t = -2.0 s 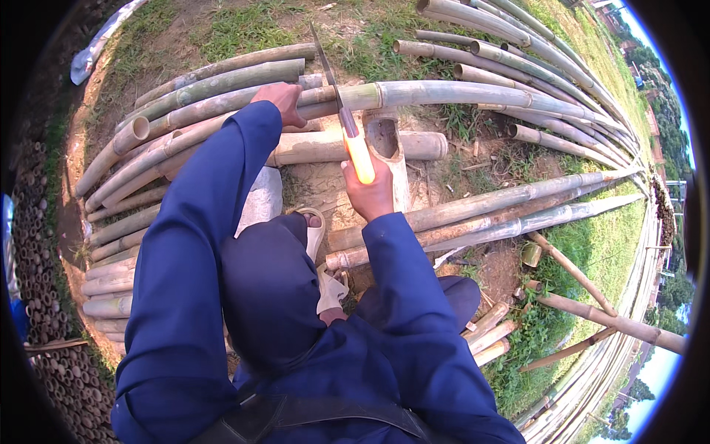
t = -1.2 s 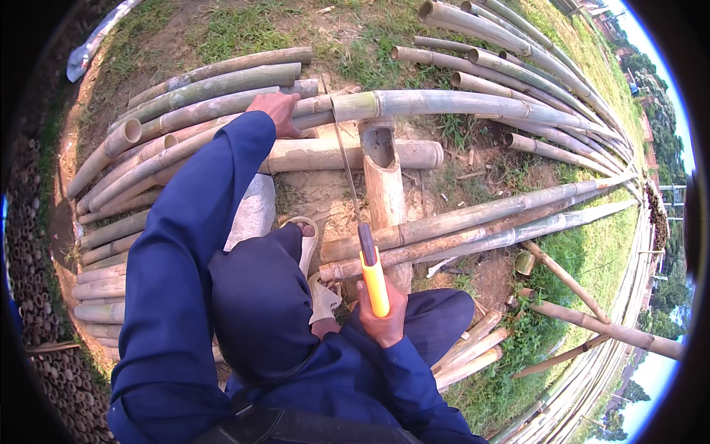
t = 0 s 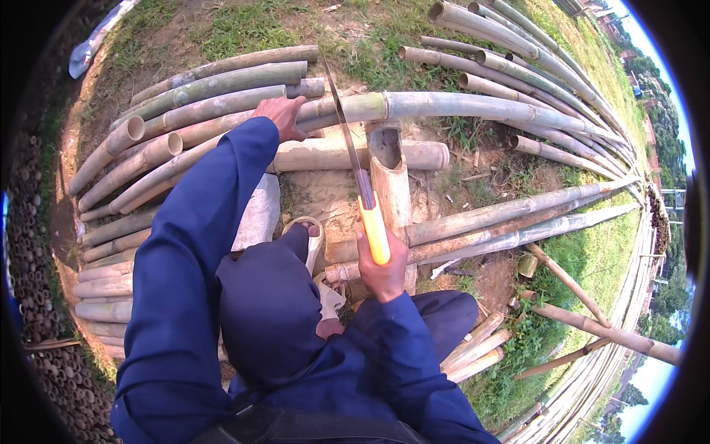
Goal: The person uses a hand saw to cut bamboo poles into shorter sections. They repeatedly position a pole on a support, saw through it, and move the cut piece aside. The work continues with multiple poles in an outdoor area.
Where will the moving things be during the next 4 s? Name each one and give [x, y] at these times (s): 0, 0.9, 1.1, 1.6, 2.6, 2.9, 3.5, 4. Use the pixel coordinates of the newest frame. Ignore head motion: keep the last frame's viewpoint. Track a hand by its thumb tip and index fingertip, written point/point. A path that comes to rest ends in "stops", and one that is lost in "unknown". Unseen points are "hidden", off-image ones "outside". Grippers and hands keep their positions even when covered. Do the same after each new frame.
hand saw with orange handle: [363, 183] [371, 211] [370, 186] [388, 222] [538, 304] [542, 323] [513, 327] [511, 312]
long bamboo pole: [488, 107] [489, 106] [497, 133] stops
short bamboo section: [200, 152] [205, 149] [194, 156] [145, 211] [138, 210] [131, 212] [144, 216] [144, 216]
left hand: [301, 135]/[301, 103] [306, 136]/[304, 107] [304, 138]/[303, 102] [245, 197]/[250, 162] [182, 192]/[183, 175] [190, 171]/[190, 158] [260, 201]/[260, 185] [273, 202]/[274, 187]
right hand: [361, 234]/[364, 226] [369, 257]/[374, 244] [370, 231]/[372, 227] [407, 287]/[405, 275] [499, 333]/[496, 339] [509, 331]/[510, 335] [486, 322]/[495, 321] [480, 299]/[493, 304]

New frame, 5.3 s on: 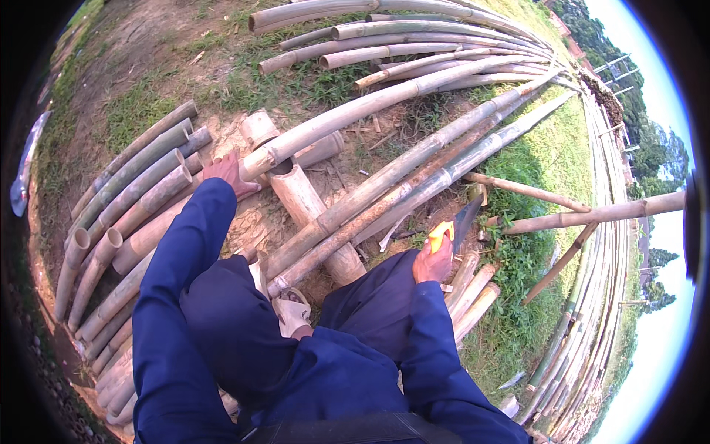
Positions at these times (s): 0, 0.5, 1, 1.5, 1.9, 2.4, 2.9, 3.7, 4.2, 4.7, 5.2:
hand saw with orange handle: [455, 228] [454, 226] [456, 229] [452, 225] [455, 222] [457, 220] [457, 221] [457, 219] [456, 221] [457, 227] [486, 240]
long bamboo pole: [383, 100] [401, 90] [348, 109] [279, 149] [252, 165] stops
thin bamboo measuring stick: hidden hidden hidden [165, 346] [155, 358] [165, 333] [142, 234] [139, 230] [139, 230] [148, 233] [145, 242]
left hand: [257, 188]/[232, 157] [255, 185]/[239, 160] [208, 213]/[195, 187] [91, 338]/[75, 310] [173, 310]/[159, 298] [200, 308]/[192, 292] [148, 257]/[145, 226] [134, 256]/[133, 230] [148, 244]/[135, 221] [164, 239]/[150, 223] [197, 229]/[176, 187]
right hand: [428, 243]/[443, 234] [426, 241]/[441, 232] [431, 245]/[446, 237] [430, 239]/[445, 230] [439, 233]/[451, 224] [440, 226]/[452, 219] [440, 226]/[451, 221] [438, 229]/[450, 220] [437, 230]/[450, 224] [437, 236]/[451, 229] [477, 251]/[482, 251]

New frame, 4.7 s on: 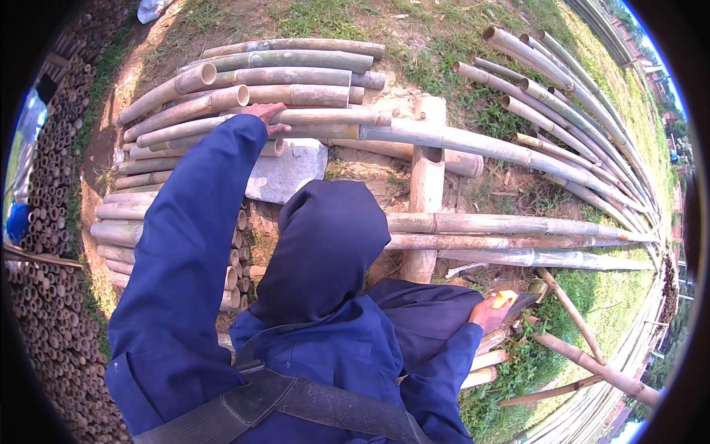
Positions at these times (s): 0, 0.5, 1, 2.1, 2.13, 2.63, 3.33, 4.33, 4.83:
hand saw with orange handle: [513, 301] [526, 326] [486, 250] [399, 165] [398, 177] [396, 176] [395, 193] [398, 202] [396, 217]
long bamboo pole: [444, 137] [444, 137] [444, 137] [458, 138] [456, 137] [454, 131] [453, 131] [477, 141] [461, 132]
thin bamboo measuring stick: [266, 117] [259, 121] [273, 122] [263, 131] [262, 131] [261, 129] [262, 131] [262, 134] [257, 136]
left hand: [289, 130]/[284, 109] [325, 144]/[331, 99] [330, 146]/[332, 112] [331, 146]/[329, 122] [329, 146]/[327, 123] [330, 141]/[330, 115] [331, 146]/[334, 115] stops
right hand: [495, 296]/[507, 299] [514, 330]/[516, 334] [462, 327]/[459, 325] [382, 219]/[384, 220] [379, 229]/[382, 228] [379, 225]/[382, 224] [378, 247]/[380, 242] [383, 261]/[386, 266] [381, 274]/[384, 278]

